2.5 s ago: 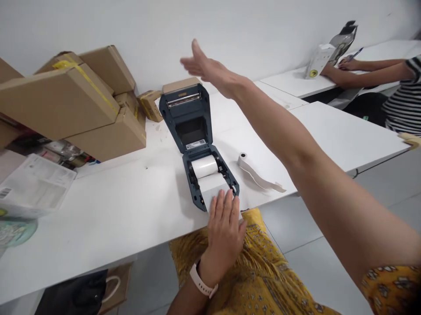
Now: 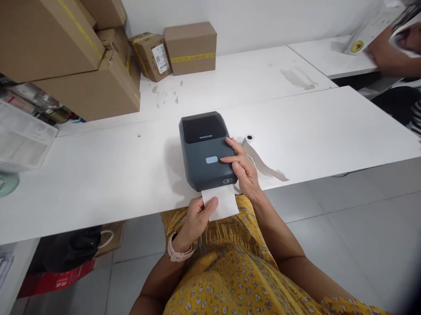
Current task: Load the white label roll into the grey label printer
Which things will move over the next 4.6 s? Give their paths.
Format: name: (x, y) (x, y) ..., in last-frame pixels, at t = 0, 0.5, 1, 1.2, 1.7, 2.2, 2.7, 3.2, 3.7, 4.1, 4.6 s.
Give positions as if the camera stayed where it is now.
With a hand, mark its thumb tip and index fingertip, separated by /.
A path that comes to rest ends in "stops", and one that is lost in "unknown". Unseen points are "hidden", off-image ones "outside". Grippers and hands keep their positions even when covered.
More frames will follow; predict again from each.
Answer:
grey label printer with hinged lid: (207, 151) (207, 151) (207, 151) (207, 151) (208, 144) (199, 123) stops
large white label roll: (204, 143) (204, 143) (204, 143) (204, 143) (204, 143) (204, 143) (204, 143) (202, 145) (221, 127) (236, 112) (231, 117)
left hand: (219, 199)/(216, 211) (202, 202)/(196, 220) (187, 181)/(181, 167) (204, 186)/(180, 161) (194, 180)/(176, 150) (192, 146)/(180, 126) (192, 150)/(180, 127) (192, 154)/(177, 126) (190, 154)/(180, 127) stops
right hand: (232, 163)/(219, 162) (217, 170)/(210, 163) (208, 167)/(209, 166) (228, 172)/(223, 156) (246, 171)/(238, 139) (214, 45)/(215, 10) (209, 115)/(203, 100) (197, 157)/(190, 139) unknown

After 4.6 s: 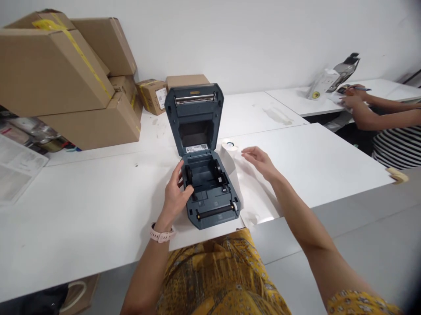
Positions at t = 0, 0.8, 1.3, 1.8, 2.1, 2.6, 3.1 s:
small white paper roll: hidden (277, 181) (207, 182) stops
right hand: (240, 154)/(240, 147) (273, 187)/(246, 173) (207, 183)/(201, 179) (202, 188)/(198, 188) (211, 217)/(201, 197) (211, 231)/(204, 206) (210, 237)/(202, 208)

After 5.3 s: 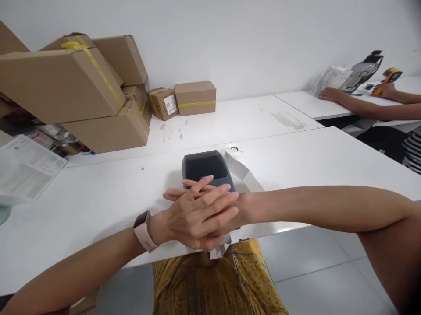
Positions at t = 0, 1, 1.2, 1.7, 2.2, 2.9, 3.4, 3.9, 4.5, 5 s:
grey label printer with hinged lid: hidden (209, 184) (209, 189) (209, 189) (209, 189) (212, 178) (203, 159) stops
small white paper roll: hidden hidden hidden hidden hidden (207, 189) (207, 189) (205, 187) (207, 189) (288, 162)

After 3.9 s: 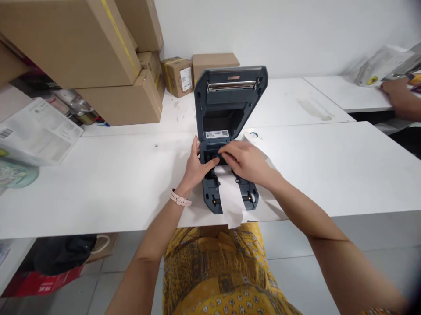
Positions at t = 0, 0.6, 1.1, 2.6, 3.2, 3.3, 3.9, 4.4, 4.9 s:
grey label printer with hinged lid: (224, 142) (224, 142) (224, 142) (224, 142) (224, 142) (224, 142) (224, 142) (224, 142) (231, 162)
large white label roll: (252, 138) (252, 138) (252, 138) (240, 140) (222, 161) (222, 163) (225, 162) (225, 164) hidden
small white paper roll: (224, 168) (223, 171) (316, 152) hidden hidden (264, 160) stops
left hand: (218, 158)/(195, 135) (211, 158)/(191, 132) (212, 158)/(197, 132) (212, 156)/(197, 132) (210, 157)/(202, 135) (210, 157)/(213, 147) (223, 172)/(214, 150) (228, 196)/(200, 170) (230, 206)/(195, 177)
right hand: (225, 152)/(220, 152) (223, 174)/(213, 167) (311, 159)/(306, 152) (237, 157)/(226, 140) (212, 172)/(208, 151) (219, 179)/(211, 161) (218, 219)/(217, 190) (283, 68)/(269, 53) (278, 153)/(249, 140)

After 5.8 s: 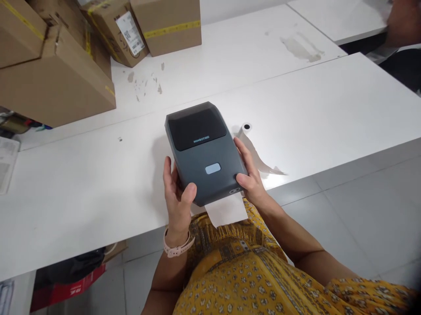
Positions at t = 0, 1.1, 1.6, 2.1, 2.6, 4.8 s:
grey label printer with hinged lid: (205, 153) (184, 120) stops
left hand: (193, 182)/(168, 158) (224, 211)/(209, 230) (164, 220)/(182, 228) (179, 204)/(178, 191) (206, 203)/(175, 178) (188, 156)/(163, 125)
right hand: (237, 174)/(235, 138) (237, 177)/(218, 166) (210, 186)/(212, 182) (221, 176)/(211, 176) (222, 185)/(212, 175) (210, 159)/(182, 132)

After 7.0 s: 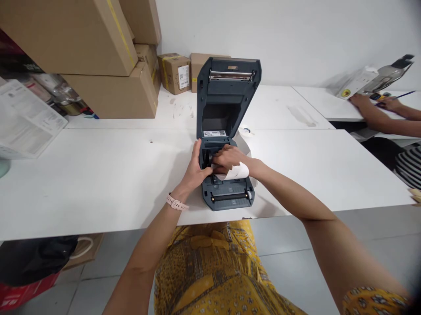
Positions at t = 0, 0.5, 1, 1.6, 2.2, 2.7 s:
right hand: (214, 169)/(218, 167) (225, 188)/(215, 181) (223, 196)/(215, 183) (225, 198)/(216, 186) (225, 202)/(217, 189) (223, 214)/(217, 198)

